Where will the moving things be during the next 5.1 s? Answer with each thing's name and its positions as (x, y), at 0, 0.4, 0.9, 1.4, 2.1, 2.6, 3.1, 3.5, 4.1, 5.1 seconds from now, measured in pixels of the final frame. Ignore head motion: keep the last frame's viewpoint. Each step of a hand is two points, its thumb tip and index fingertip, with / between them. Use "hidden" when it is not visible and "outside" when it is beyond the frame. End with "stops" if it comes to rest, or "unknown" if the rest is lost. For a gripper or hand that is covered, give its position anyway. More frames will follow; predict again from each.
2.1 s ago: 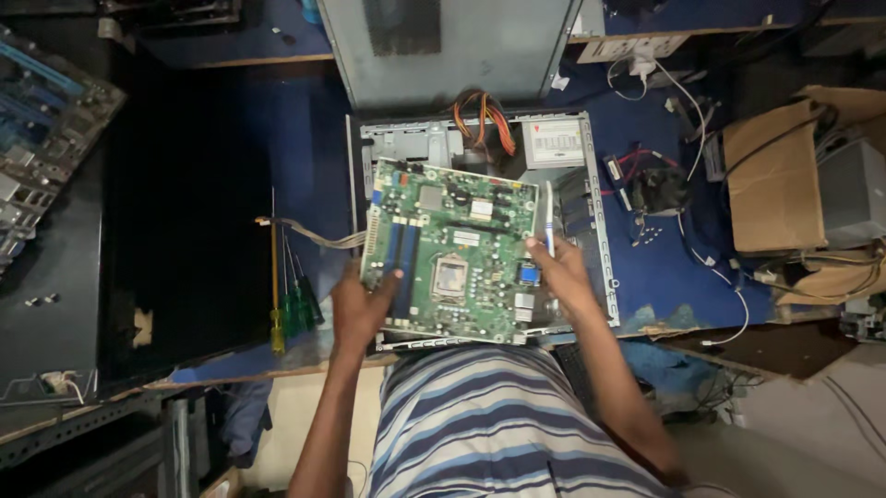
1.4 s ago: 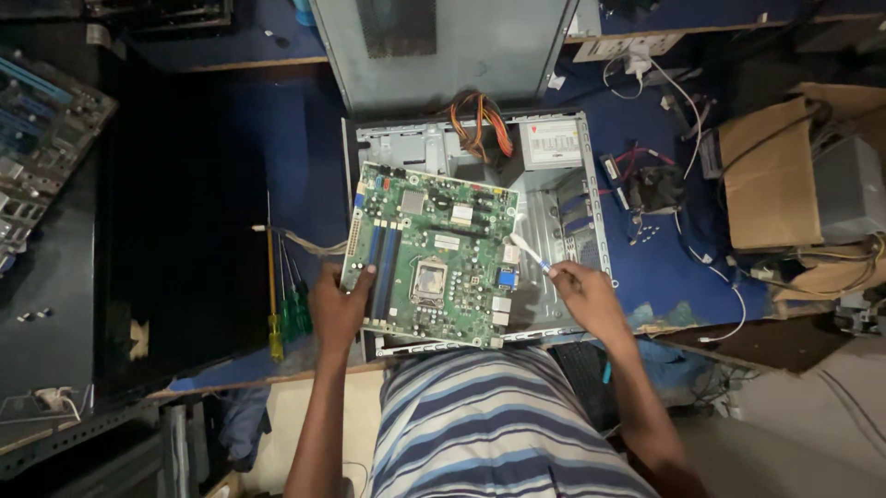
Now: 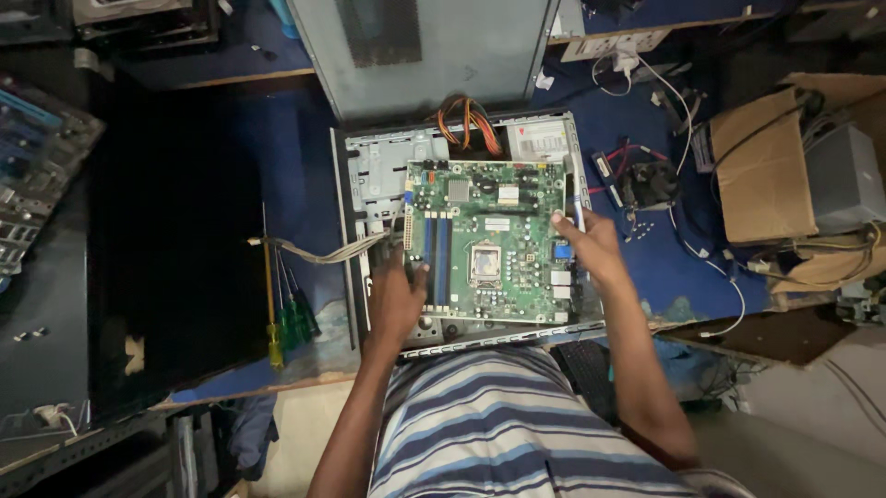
green motherboard: (487, 241) (472, 243) (478, 243) (490, 243) (486, 232) (494, 243) (487, 278) (475, 292) (460, 297) (455, 291)
white and blue toothbrush: (579, 210) (571, 217) (577, 230) (610, 224) (590, 231) (596, 269) (592, 294) (574, 301) (572, 281) (560, 275)
left hand: (423, 269)/(402, 248) (402, 257)/(382, 231) (407, 252)/(392, 225) (424, 250)/(408, 226) (434, 245)/(406, 228) (441, 256)/(413, 240) (433, 289)/(406, 274) (422, 302)/(394, 285) (404, 307)/(379, 285) (396, 303)/(373, 283)
right hand: (554, 221)/(554, 217) (541, 237)/(543, 235) (547, 247)/(548, 245) (593, 245)/(590, 251) (603, 249)/(599, 237) (609, 287)/(603, 276) (600, 312)/(600, 297) (585, 321)/(582, 303) (586, 300)/(581, 287) (562, 291)/(565, 289)

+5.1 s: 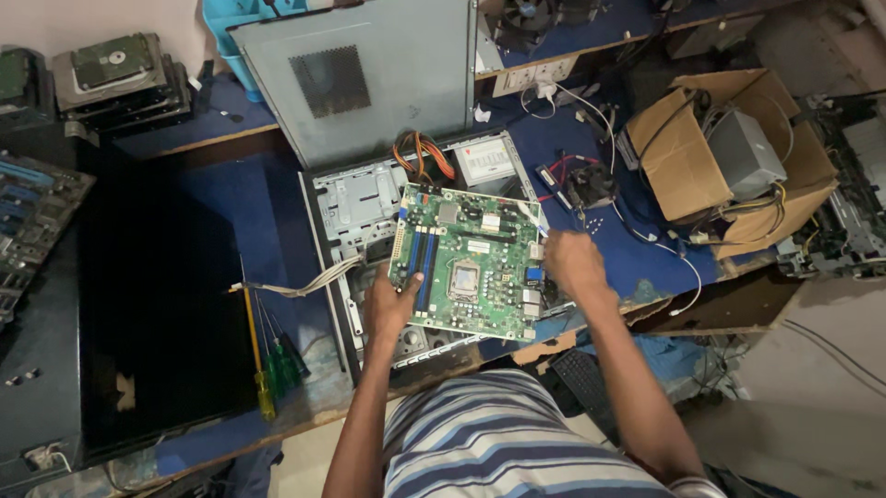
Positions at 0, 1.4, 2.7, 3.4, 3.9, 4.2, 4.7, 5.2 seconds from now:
white and blue toothbrush: (544, 231) (552, 221) (560, 230) (543, 227) (551, 226) (555, 229) (565, 241) (563, 231)
right hand: (549, 242)/(550, 242) (563, 227)/(559, 217) (575, 237)/(571, 227) (557, 231)/(553, 223) (567, 230)/(562, 224) (573, 234)/(567, 227) (584, 244)/(574, 235) (585, 238)/(577, 229)

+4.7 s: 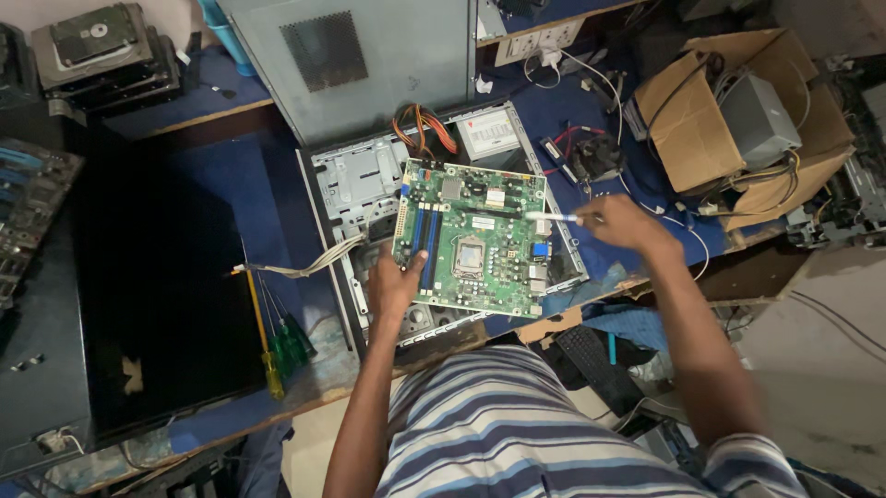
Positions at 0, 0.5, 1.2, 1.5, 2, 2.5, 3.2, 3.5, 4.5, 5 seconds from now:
white and blue toothbrush: (566, 217) (564, 208) (563, 211) (563, 212) (576, 208) (575, 201) (568, 193) (570, 199) (550, 186) (552, 189)
right hand: (584, 220)/(575, 211) (586, 214)/(578, 205) (580, 211)/(573, 204) (584, 211)/(574, 204) (590, 213)/(585, 205) (596, 206)/(586, 198) (582, 201)/(580, 193) (585, 209)/(582, 200) (559, 197)/(561, 196) (564, 201)/(569, 203)

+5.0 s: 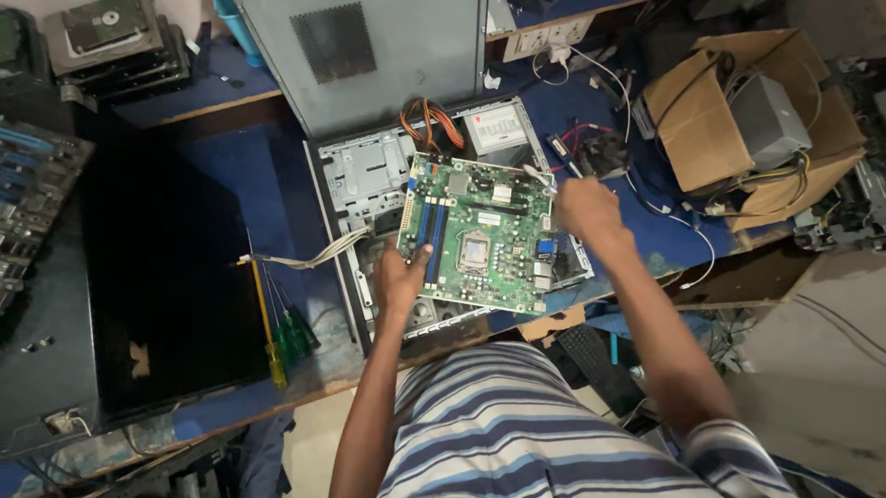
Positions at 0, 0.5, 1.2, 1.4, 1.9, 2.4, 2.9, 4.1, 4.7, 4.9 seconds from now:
white and blue toothbrush: (551, 188) (566, 196) (562, 206) (561, 194) (563, 214) (558, 184) (560, 207) (567, 192) (572, 179) (574, 169)
right hand: (562, 200)/(568, 202) (573, 210)/(576, 212) (568, 216)/(570, 215) (567, 205)/(569, 205) (572, 229)/(576, 229) (564, 200)/(565, 205) (565, 222)/(567, 225) (573, 205)/(576, 211) (582, 188)/(582, 188) (584, 174)/(573, 167)

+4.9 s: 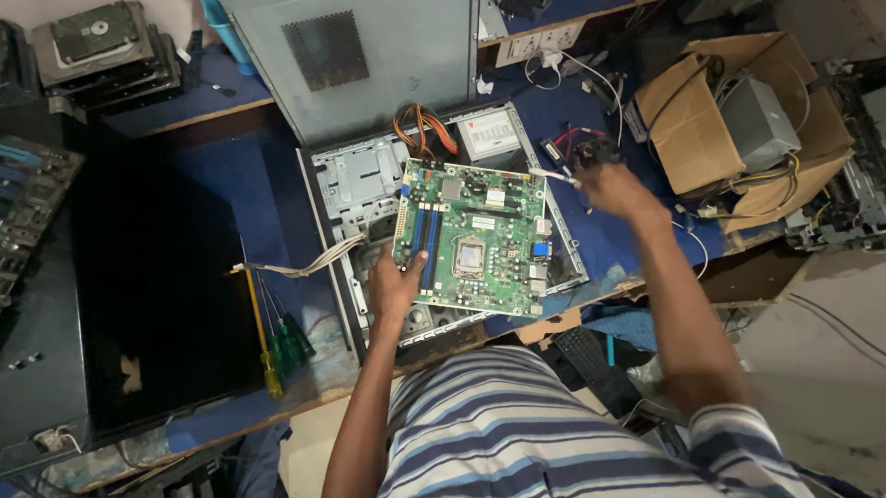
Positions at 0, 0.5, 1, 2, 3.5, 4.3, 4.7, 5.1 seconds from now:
white and blue toothbrush: (568, 178) (558, 169) (545, 170) (556, 198) (564, 196) (536, 194) (546, 196) (543, 192)
right hand: (578, 183)/(567, 176) (568, 171)/(561, 167) (557, 178)/(561, 177) (568, 208)/(572, 210) (577, 203)/(572, 194) (552, 200)/(550, 191) (560, 200)/(557, 193) (558, 197)/(557, 191)

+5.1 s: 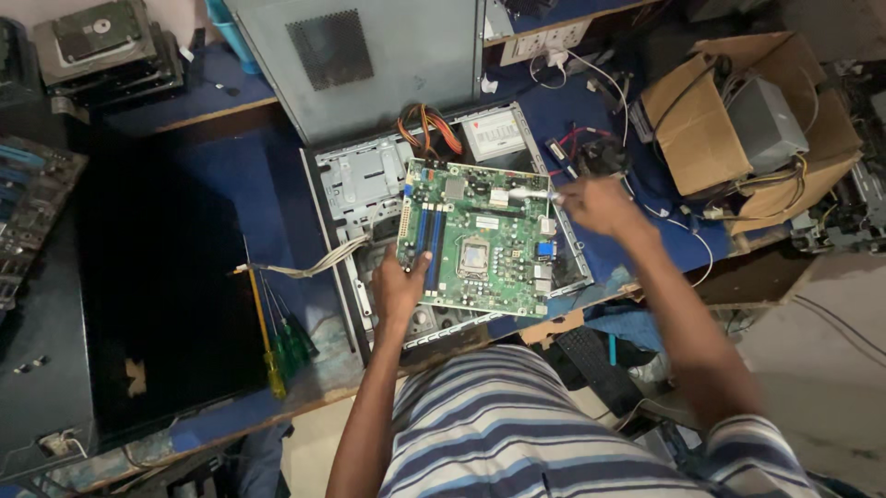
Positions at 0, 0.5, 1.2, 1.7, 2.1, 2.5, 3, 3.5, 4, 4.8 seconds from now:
white and blue toothbrush: (548, 195) (548, 196) (567, 214) (567, 202) (564, 215) (559, 201) (571, 203) (566, 192) (568, 212) (576, 210)
right hand: (563, 200)/(562, 193) (560, 203)/(558, 196) (583, 214)/(576, 209) (583, 208)/(579, 200) (574, 227)/(574, 224) (568, 214)/(574, 216) (578, 214)/(579, 211) (569, 203)/(576, 209) (576, 225)/(583, 230) (586, 221)/(588, 215)

